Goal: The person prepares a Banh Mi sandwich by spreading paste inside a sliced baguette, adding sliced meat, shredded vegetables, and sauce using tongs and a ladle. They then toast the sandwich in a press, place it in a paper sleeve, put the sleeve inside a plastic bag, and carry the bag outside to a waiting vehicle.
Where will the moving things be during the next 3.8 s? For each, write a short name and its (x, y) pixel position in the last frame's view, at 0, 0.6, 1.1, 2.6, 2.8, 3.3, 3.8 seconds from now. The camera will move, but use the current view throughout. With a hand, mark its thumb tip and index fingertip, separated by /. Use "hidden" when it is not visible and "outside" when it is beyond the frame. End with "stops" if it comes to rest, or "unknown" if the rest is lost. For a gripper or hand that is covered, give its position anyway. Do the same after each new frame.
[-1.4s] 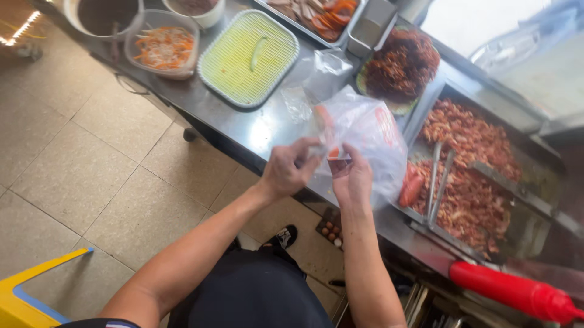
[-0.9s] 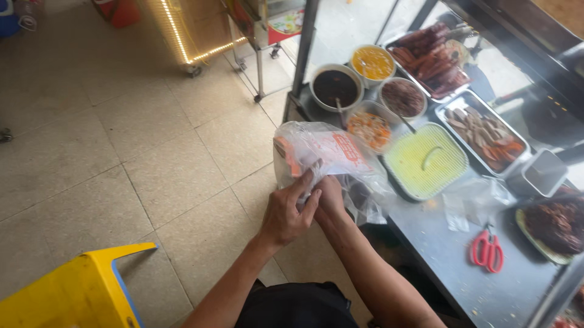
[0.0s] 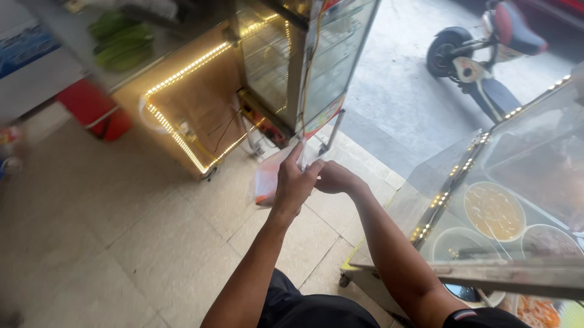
plastic bag with wrapped sandwich: (272, 179) (353, 119) (332, 63) outside outside (406, 12) (436, 5)
left hand: (322, 161)/(305, 138) (352, 83)/(345, 70) (331, 28)/(328, 34) outside outside (363, 23)/(365, 24) (399, 20)/(396, 28)
right hand: (312, 179)/(313, 176) (361, 132)/(368, 131) (346, 58)/(351, 57) outside outside (428, 3)/(429, 8) outside

